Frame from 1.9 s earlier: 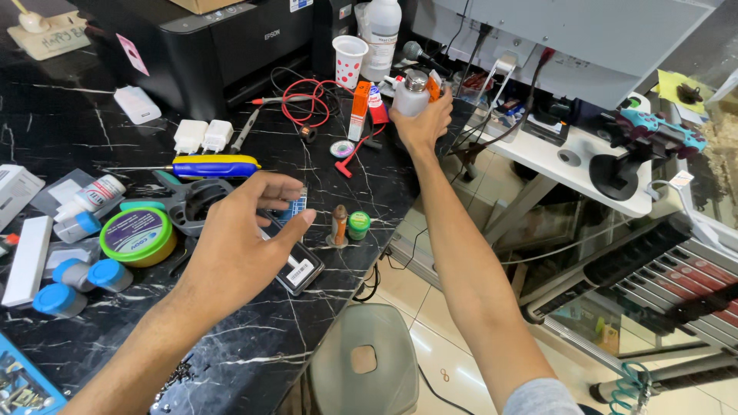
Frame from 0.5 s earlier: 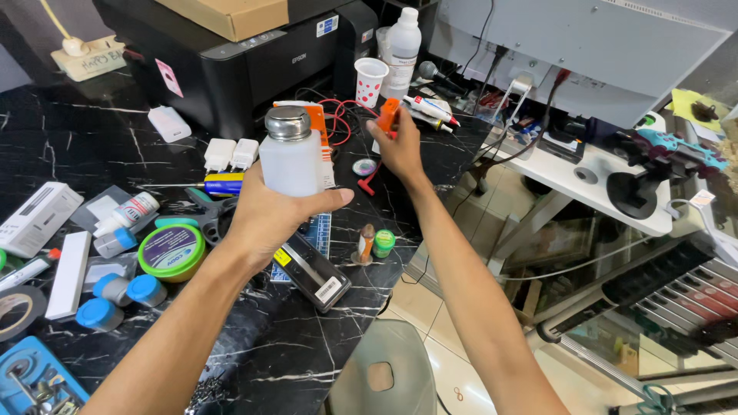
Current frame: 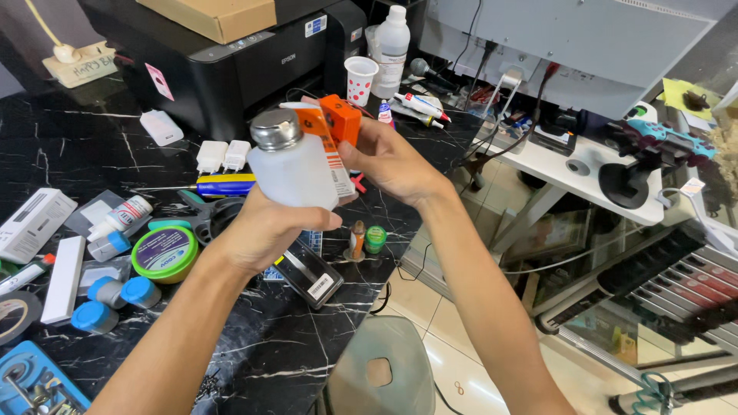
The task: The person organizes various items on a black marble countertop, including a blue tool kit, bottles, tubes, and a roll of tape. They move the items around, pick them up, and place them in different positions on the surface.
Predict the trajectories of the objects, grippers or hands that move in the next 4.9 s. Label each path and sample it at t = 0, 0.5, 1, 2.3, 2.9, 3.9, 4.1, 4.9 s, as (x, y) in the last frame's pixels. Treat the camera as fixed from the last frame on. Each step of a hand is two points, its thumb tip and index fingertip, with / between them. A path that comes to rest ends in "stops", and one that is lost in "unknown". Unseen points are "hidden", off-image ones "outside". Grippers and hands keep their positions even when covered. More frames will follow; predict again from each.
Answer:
white dispenser bottle with metal cap: (292, 165) (246, 176) (231, 186) (224, 186) (128, 207) outside outside outside
orange and white glue box: (343, 124) (305, 140) (287, 149) (281, 145) (194, 154) outside outside outside
flat orange and white glue box: (325, 153) (284, 158) (265, 164) (255, 164) (160, 200) outside outside outside
red and blue shoe adhesive tube: (385, 114) (385, 114) (389, 124) (410, 123) (332, 137) outside outside outside
gold T-7000 glue tube: (415, 114) (415, 114) hidden hidden (311, 104) outside outside outside
white glue tube with blue and red label: (422, 106) (422, 106) hidden (426, 111) (370, 126) outside outside outside
left hand: (341, 227)/(332, 161) (294, 245)/(294, 169) (278, 249)/(276, 185) (278, 252)/(275, 183) (205, 287)/(199, 228) outside outside outside
right hand: (326, 150)/(315, 127) (390, 126)/(427, 97) (370, 123)/(419, 94) (398, 108)/(417, 113) (315, 106)/(355, 83) outside outside outside

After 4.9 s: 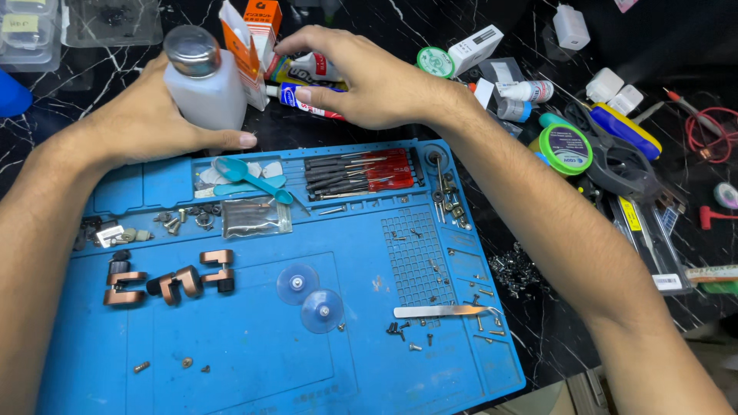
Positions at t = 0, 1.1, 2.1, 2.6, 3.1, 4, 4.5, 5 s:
white dispenser bottle with metal cap: (205, 84) (199, 82) (208, 75) (217, 52) outside outside outside outside
orange and white glue box: (263, 29) (243, 28) stops
flat orange and white glue box: (242, 58) (266, 53) stops
red and blue shoe adhesive tube: (311, 101) (339, 117) stops
white glue tube with blue and red label: (314, 63) hidden hidden (343, 63) stops
left hand: (252, 142)/(242, 68) (213, 126)/(209, 56) (234, 104)/(213, 32) (218, 70)/(218, 6) (249, 138)/(223, 35) (248, 120)/(236, 79) stops
right hand: (298, 94)/(275, 52) (283, 102)/(272, 26) (214, 57)/(187, 5) outside outside outside outside outside

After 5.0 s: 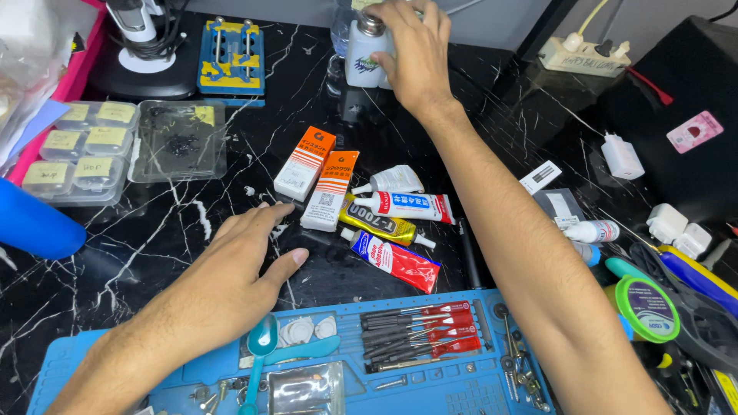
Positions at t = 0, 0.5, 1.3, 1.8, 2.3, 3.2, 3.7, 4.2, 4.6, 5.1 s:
orange and white glue box: (304, 163) (306, 161) (356, 87) (379, 71) (379, 70) (379, 70) (384, 75) (397, 74) (425, 77) (440, 73)
flat orange and white glue box: (330, 190) (330, 190) (330, 190) (330, 190) (328, 189) (440, 85) (432, 81) (424, 77) (448, 78) (462, 74)
left hand: (301, 253)/(294, 203) (301, 244)/(295, 204) (294, 220)/(286, 203) (294, 222)/(285, 203) (294, 226)/(283, 197) (373, 120)/(354, 91) (384, 101)/(357, 84) (395, 111)/(378, 97) (418, 118)/(410, 109) (420, 109)/(419, 100)
right hand: (370, 61)/(367, 12) (281, 182)/(332, 133) (364, 89)/(367, 58) (392, 69)/(382, 32) (325, 132)/(358, 125) (427, 74)/(438, 58) (416, 87)/(439, 67) (399, 102)/(410, 63) (416, 103)/(425, 71) (428, 94)/(435, 76)

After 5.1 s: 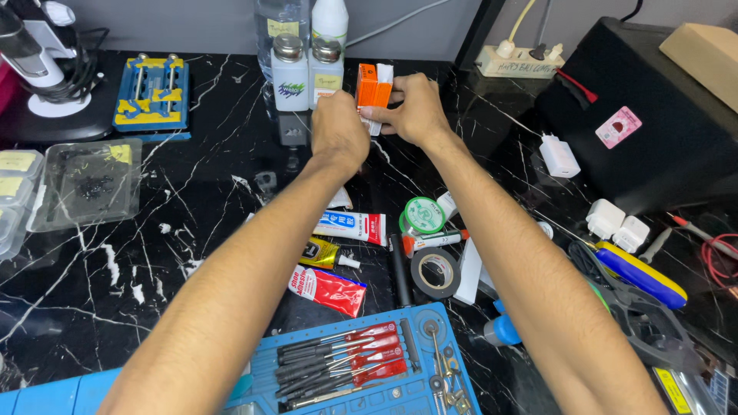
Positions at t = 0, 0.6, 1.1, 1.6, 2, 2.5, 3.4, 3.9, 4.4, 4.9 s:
orange and white glue box: (367, 92) (352, 83) (351, 74) (351, 73) (349, 72) (349, 71) (350, 77) stops
flat orange and white glue box: (383, 92) (371, 83) (366, 74) (365, 72) (362, 71) (363, 70) (365, 77) stops
left hand: (357, 127)/(356, 119) (320, 122)/(253, 77) (317, 121)/(229, 43) (329, 112)/(244, 47) (326, 115)/(248, 46) (324, 115)/(262, 47) (318, 126)/(242, 61) (309, 169)/(262, 124) (576, 372)/(569, 306) (615, 400)/(618, 333)
right hand: (358, 113)/(365, 95) (351, 109)/(381, 75) (347, 104)/(365, 76) (342, 100)/(362, 67) (343, 102)/(355, 72) (344, 105)/(354, 72) (357, 123)/(380, 86) (400, 189)/(414, 149) (575, 412)/(561, 356) outside

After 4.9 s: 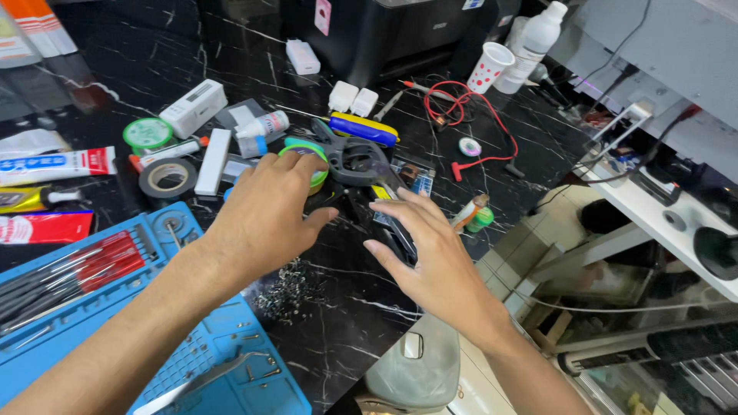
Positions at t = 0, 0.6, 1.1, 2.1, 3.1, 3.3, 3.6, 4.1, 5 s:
blue circuit board in clear case: (416, 184) (416, 184) (416, 184) (411, 203) (424, 141) (381, 160) (275, 179) outside outside
black tweezers package with yellow label: (394, 225) (398, 214) (397, 223) (384, 246) (384, 246) (384, 246) (384, 246) hidden hidden
left hand: (327, 217)/(323, 170) (354, 188)/(356, 158) (381, 194)/(383, 160) (394, 195)/(394, 164) (400, 119)/(387, 85) (382, 98)/(365, 81) (177, 92)/(195, 85) outside outside
right hand: (372, 247)/(371, 207) (392, 236)/(403, 192) (383, 240)/(401, 198) (423, 176)/(418, 163) (449, 101)/(460, 64) (396, 114)/(406, 60) (286, 121)/(284, 62) outside outside

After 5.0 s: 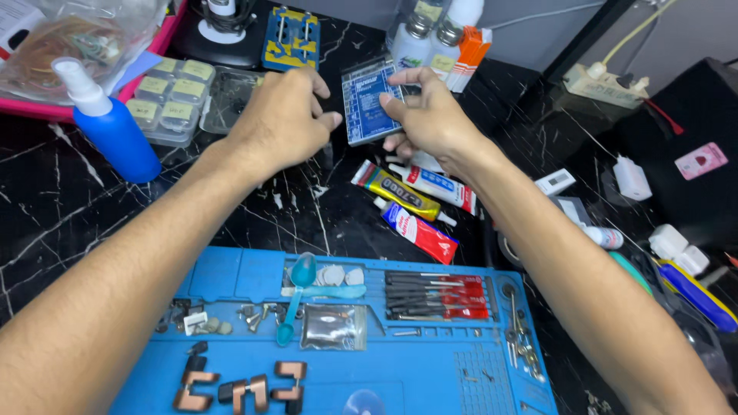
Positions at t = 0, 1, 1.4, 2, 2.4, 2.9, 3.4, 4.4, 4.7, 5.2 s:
blue circuit board in clear case: (371, 103) (339, 56) (337, 56) (345, 44) (298, 20) (294, 33) (295, 32) (305, 38) stops
left hand: (338, 117)/(325, 98) (292, 100)/(296, 67) (299, 98)/(296, 67) (311, 93)/(298, 53) (298, 69)/(283, 36) (271, 71)/(275, 40) (273, 68)/(276, 35) (373, 116)/(359, 82) (437, 195)/(439, 162) (428, 187)/(437, 158)
right hand: (381, 95)/(395, 83) (333, 80)/(337, 59) (334, 84)/(350, 60) (365, 58)/(368, 38) (325, 38)/(332, 19) (304, 56)/(320, 42) (307, 57)/(320, 47) (446, 203)/(438, 161) (445, 208)/(448, 156) (444, 205)/(448, 177)

